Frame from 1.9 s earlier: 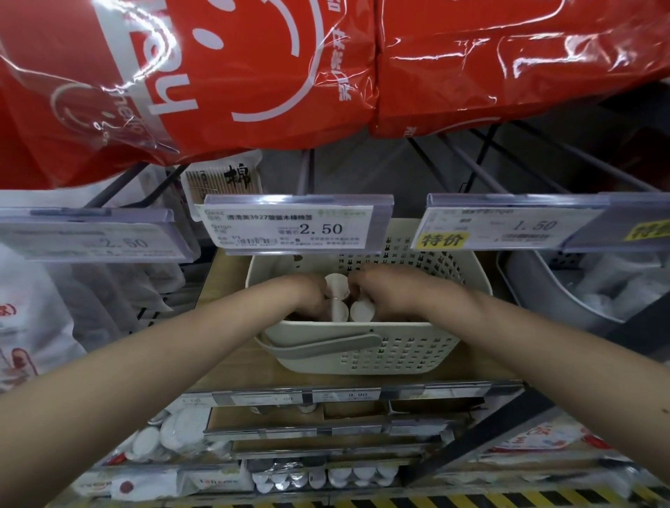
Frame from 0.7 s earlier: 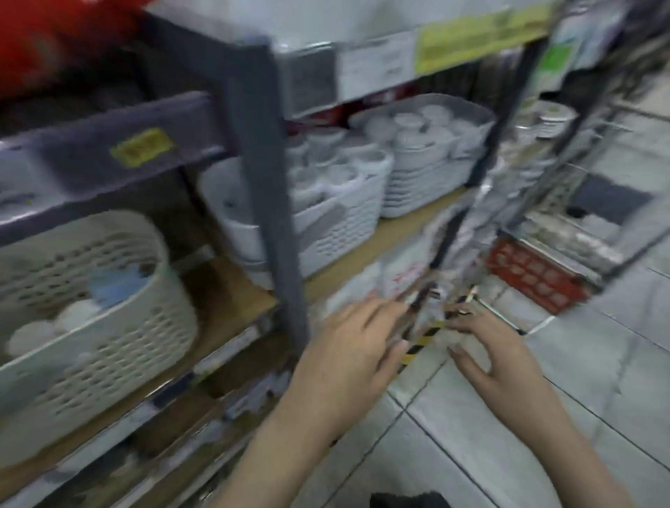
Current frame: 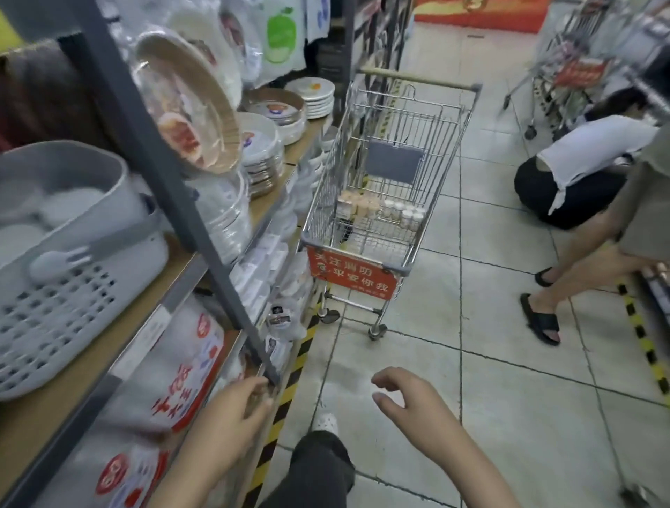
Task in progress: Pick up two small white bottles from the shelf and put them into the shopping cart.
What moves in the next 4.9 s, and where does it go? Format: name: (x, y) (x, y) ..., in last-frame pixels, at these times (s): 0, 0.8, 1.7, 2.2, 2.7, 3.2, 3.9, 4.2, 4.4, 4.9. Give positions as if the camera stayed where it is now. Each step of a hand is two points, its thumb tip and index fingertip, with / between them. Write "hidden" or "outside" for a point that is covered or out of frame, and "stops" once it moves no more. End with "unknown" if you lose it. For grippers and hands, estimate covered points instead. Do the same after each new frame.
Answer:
white-capped toothpick bottle: hidden (407, 216) (407, 216) (406, 215) (403, 217) (391, 215) (368, 175) (365, 182) (368, 200) (365, 311)
white-capped toothpick bottle: hidden (417, 219) (417, 219) (417, 218) (415, 221) (408, 224) (404, 181) (412, 176) (409, 184) (371, 255)
left hand: (273, 396)/(275, 373) (375, 207)/(374, 204) (387, 213)/(388, 214) (406, 216)/(405, 210) (407, 218)/(406, 212) (396, 216)/(395, 208) (373, 176)/(367, 168) (372, 179)/(360, 172) (372, 193)/(361, 187) (371, 300)/(349, 311)
right hand: (373, 390)/(367, 377) (419, 218)/(416, 217) (409, 216)/(414, 218) (411, 216)/(419, 214) (410, 220)/(417, 216) (402, 219)/(409, 218) (400, 180)/(405, 172) (409, 173)/(410, 162) (408, 182)/(403, 172) (377, 264)/(353, 255)

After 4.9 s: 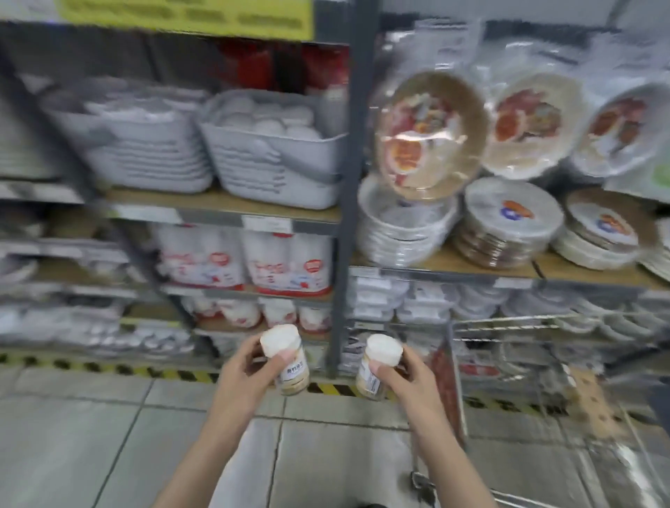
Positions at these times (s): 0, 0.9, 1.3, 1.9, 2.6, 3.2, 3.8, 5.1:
white-capped toothpick bottle: (285, 358) outside outside outside outside outside outside hidden
white-capped toothpick bottle: (378, 366) outside outside outside outside outside outside outside
left hand: (286, 354)/(276, 338) outside outside outside outside outside outside outside
right hand: (355, 368)/(366, 342) outside outside outside outside outside outside outside

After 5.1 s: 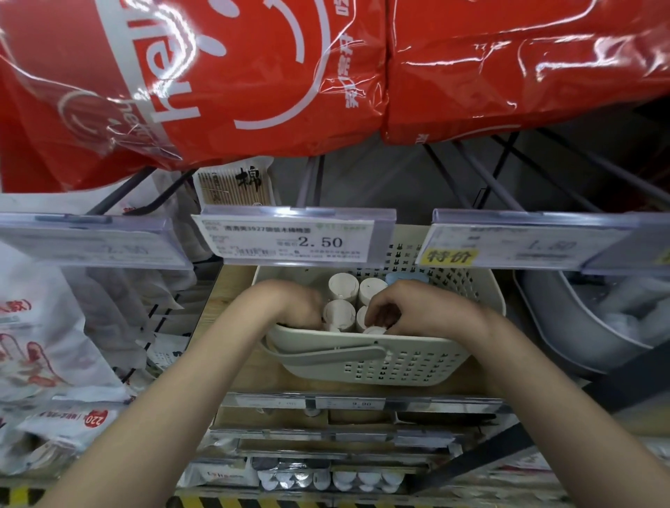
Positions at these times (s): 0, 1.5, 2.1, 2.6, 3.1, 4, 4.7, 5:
left hand: (319, 327)/(316, 333) outside outside outside outside outside outside outside
right hand: (382, 332)/(364, 323) outside outside outside outside outside outside outside

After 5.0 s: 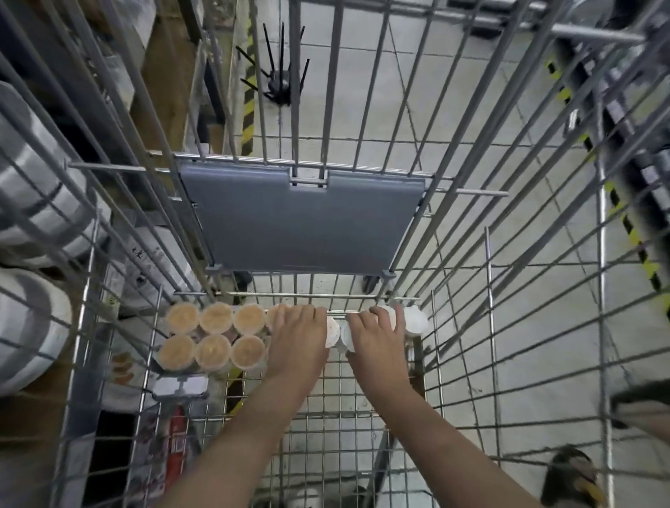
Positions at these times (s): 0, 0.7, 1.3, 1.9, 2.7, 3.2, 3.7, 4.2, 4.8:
white-capped toothpick bottle: (328, 333) outside hidden hidden hidden hidden hidden hidden hidden
white-capped toothpick bottle: (352, 333) outside hidden hidden hidden hidden hidden hidden hidden
left hand: (326, 334)/(327, 304) outside unknown
right hand: (356, 363)/(354, 330) outside/(457, 486) unknown

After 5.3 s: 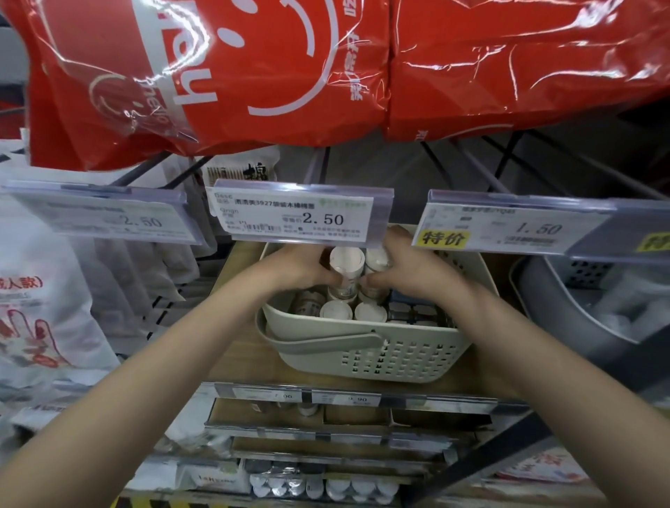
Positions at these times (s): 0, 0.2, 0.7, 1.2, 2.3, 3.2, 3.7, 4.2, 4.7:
white-capped toothpick bottle: (345, 271) (345, 273) (348, 273) (348, 272) (314, 257) hidden hidden (323, 256) (316, 275)
white-capped toothpick bottle: (376, 272) (373, 271) (375, 275) (375, 277) (346, 282) (345, 288) (346, 279) (344, 293) hidden
left hand: (347, 287)/(352, 254) (319, 280)/(330, 263) (314, 312)/(311, 305) (309, 322)/(305, 312) (304, 306)/(311, 318) (304, 283)/(312, 275) (308, 287)/(308, 285) (299, 288)/(305, 290) (304, 276)/(302, 282)
right hand: (360, 287)/(361, 257) (342, 285)/(348, 253) (341, 278)/(340, 250) (345, 280)/(340, 247) (315, 263)/(306, 230) (323, 287)/(315, 265) (342, 288)/(332, 260) (315, 276)/(306, 258) (315, 293)/(306, 266)

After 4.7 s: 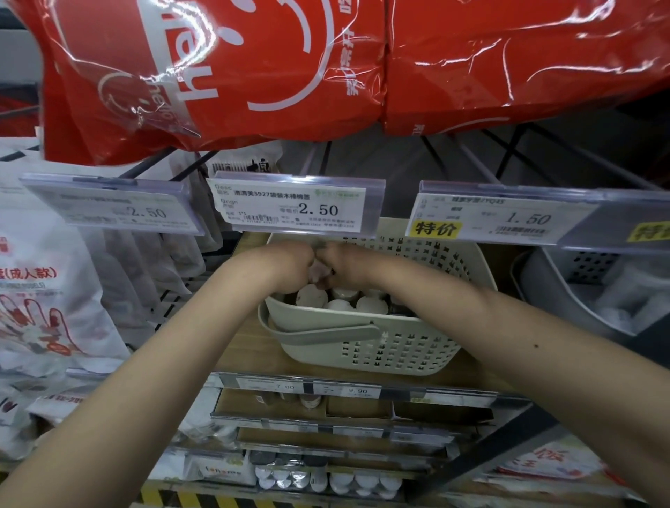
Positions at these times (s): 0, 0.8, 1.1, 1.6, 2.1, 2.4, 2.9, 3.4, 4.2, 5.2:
left hand: (306, 270)/(304, 276) (382, 284)/(387, 265) outside outside outside outside outside outside outside outside
right hand: (317, 286)/(309, 261) (464, 312)/(451, 283) outside outside outside outside outside outside outside outside

